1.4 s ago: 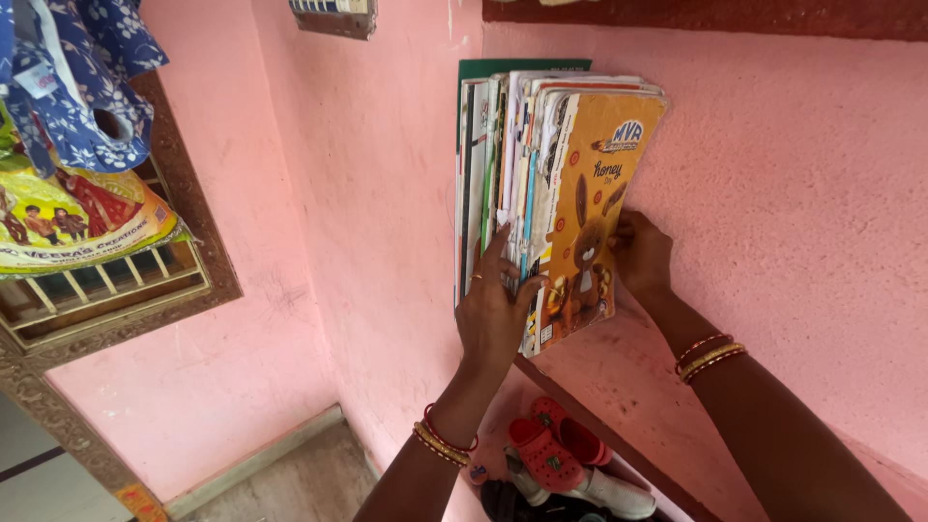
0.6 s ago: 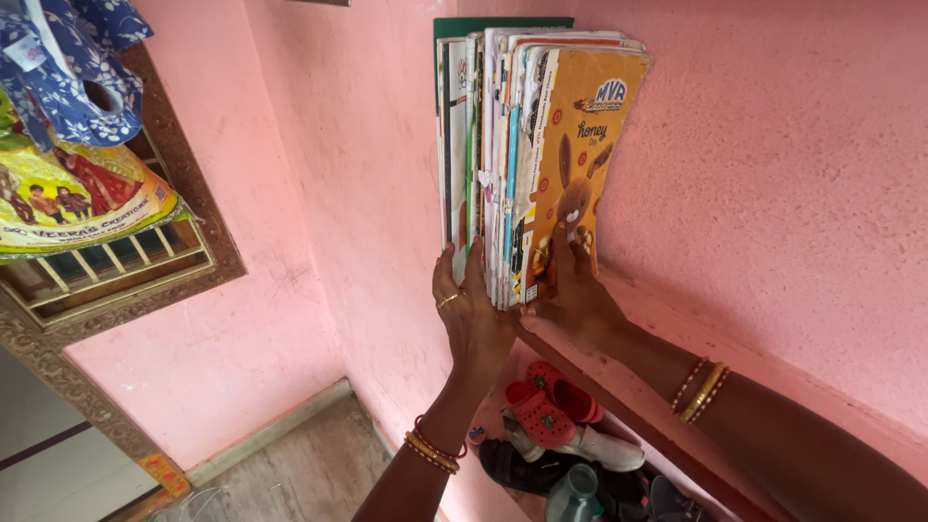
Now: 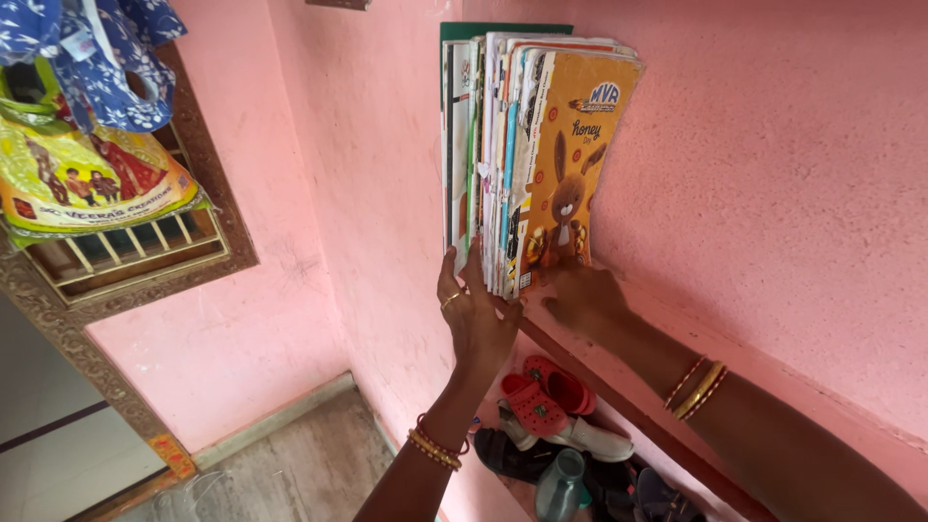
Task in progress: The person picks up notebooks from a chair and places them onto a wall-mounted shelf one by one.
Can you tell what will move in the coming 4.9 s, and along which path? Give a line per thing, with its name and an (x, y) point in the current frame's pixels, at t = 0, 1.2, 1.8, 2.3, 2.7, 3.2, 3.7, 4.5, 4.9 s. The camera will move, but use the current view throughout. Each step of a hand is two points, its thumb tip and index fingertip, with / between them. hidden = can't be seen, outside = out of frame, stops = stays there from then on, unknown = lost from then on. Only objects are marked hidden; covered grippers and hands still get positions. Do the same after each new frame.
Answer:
orange bunny notebook: (567, 174) (615, 199) stops
left hand: (518, 304)/(472, 241) outside outside unknown
right hand: (546, 307)/(541, 282) outside outside unknown

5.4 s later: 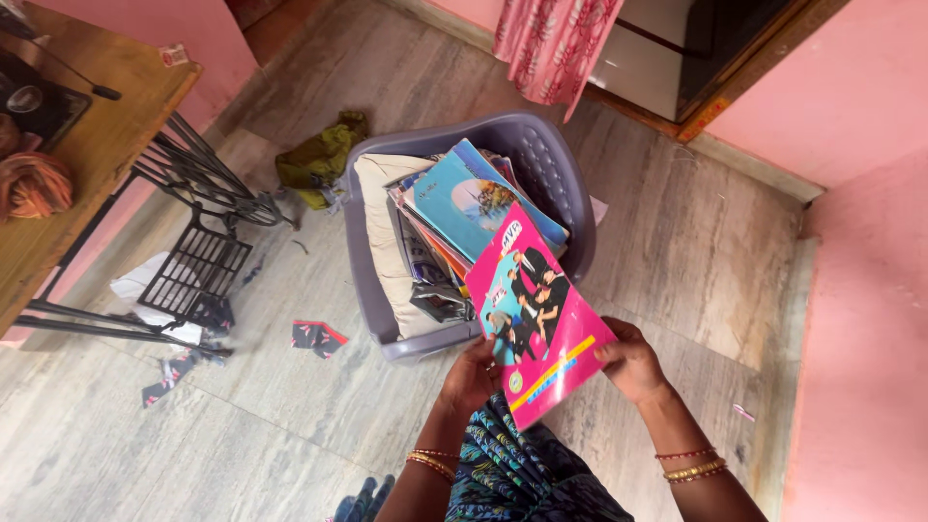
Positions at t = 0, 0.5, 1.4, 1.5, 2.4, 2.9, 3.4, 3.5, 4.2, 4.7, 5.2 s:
pink BTS notebook: (534, 313) (539, 350) outside outside outside outside outside outside outside outside outside
left hand: (491, 334)/(503, 329) (507, 375)/(505, 354) outside outside outside outside outside outside outside outside outside
right hand: (602, 350)/(588, 328) (641, 409)/(630, 373) outside outside outside outside outside outside outside outside outside

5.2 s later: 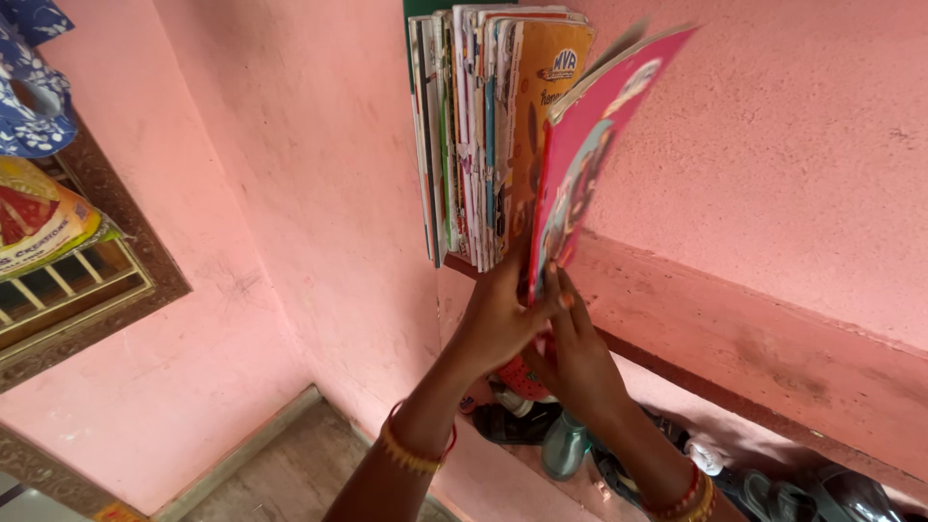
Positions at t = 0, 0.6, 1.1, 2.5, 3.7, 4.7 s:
pink BTS notebook: (583, 167) (563, 162) (561, 151) (539, 132) (540, 171) (540, 171)
left hand: (572, 291)/(546, 214) (561, 268)/(536, 201) (542, 286)/(536, 249) (505, 283)/(512, 271) (561, 351)/(562, 317) (565, 367)/(559, 335)
right hand: (524, 346)/(549, 275) (538, 296)/(544, 265) (521, 285)/(542, 221) (513, 280)/(511, 223) (564, 333)/(578, 296) (564, 342)/(580, 313)

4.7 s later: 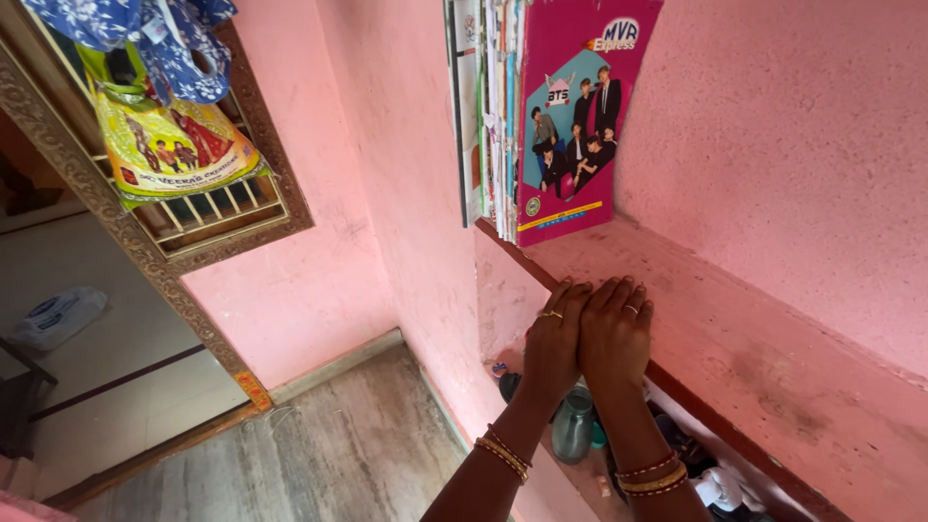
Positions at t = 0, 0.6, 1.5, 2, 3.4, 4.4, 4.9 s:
left hand: (589, 326)/(587, 292) (507, 456)/(496, 386) outside outside outside outside outside
right hand: (599, 305)/(620, 280) (601, 333)/(630, 274) outside outside outside outside outside

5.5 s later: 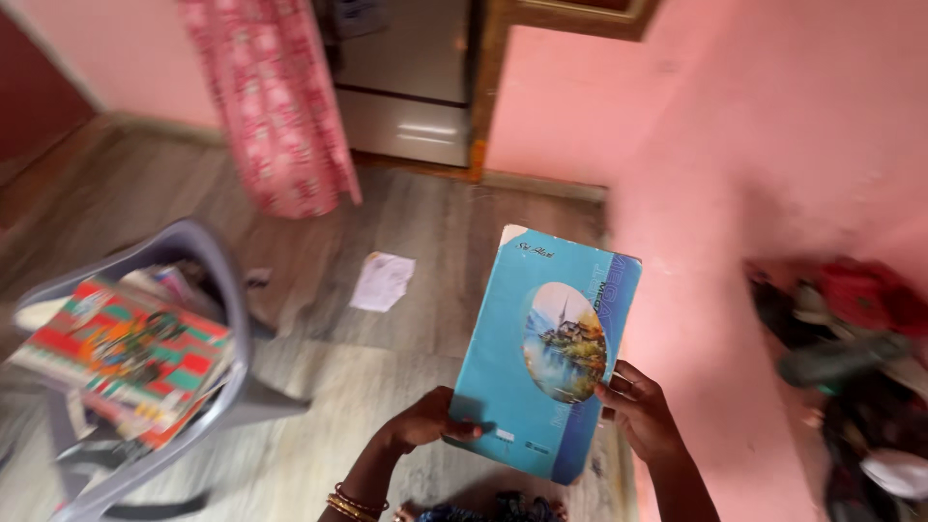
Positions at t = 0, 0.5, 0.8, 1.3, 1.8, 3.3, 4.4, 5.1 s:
blue notebook with oval landscape picture: (548, 351) (713, 357) (789, 308) outside outside outside outside outside
left hand: (481, 436)/(486, 411) (663, 362)/(659, 333) (716, 320)/(714, 294) (857, 192)/(859, 148) outside outside outside outside
right hand: (600, 386)/(594, 362) (764, 398)/(756, 368) (850, 353)/(851, 318) outside outside outside outside outside

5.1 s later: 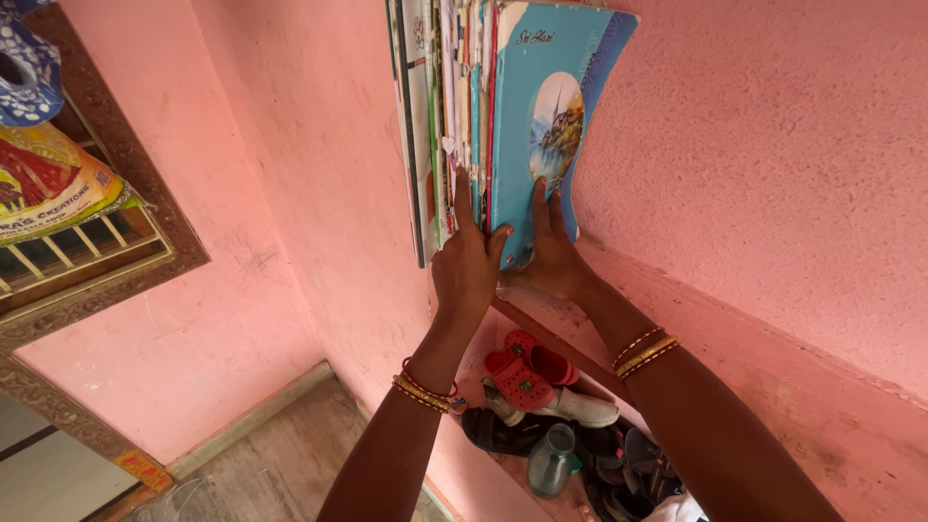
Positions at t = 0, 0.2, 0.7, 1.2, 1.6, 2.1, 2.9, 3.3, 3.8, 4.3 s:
blue notebook with oval landscape picture: (545, 138) (543, 138) (544, 134) (557, 170) (560, 180) (560, 180) hidden hidden hidden hidden
left hand: (507, 227)/(452, 175) (507, 231)/(450, 176) (489, 280)/(486, 248) (366, 388)/(368, 367) outside/(375, 494) outside outside unknown
right hand: (495, 284)/(546, 179) (495, 288)/(545, 182) (490, 285)/(546, 180) (493, 284)/(559, 183) (455, 502)/(475, 371) outside/(496, 514) outside outside unknown

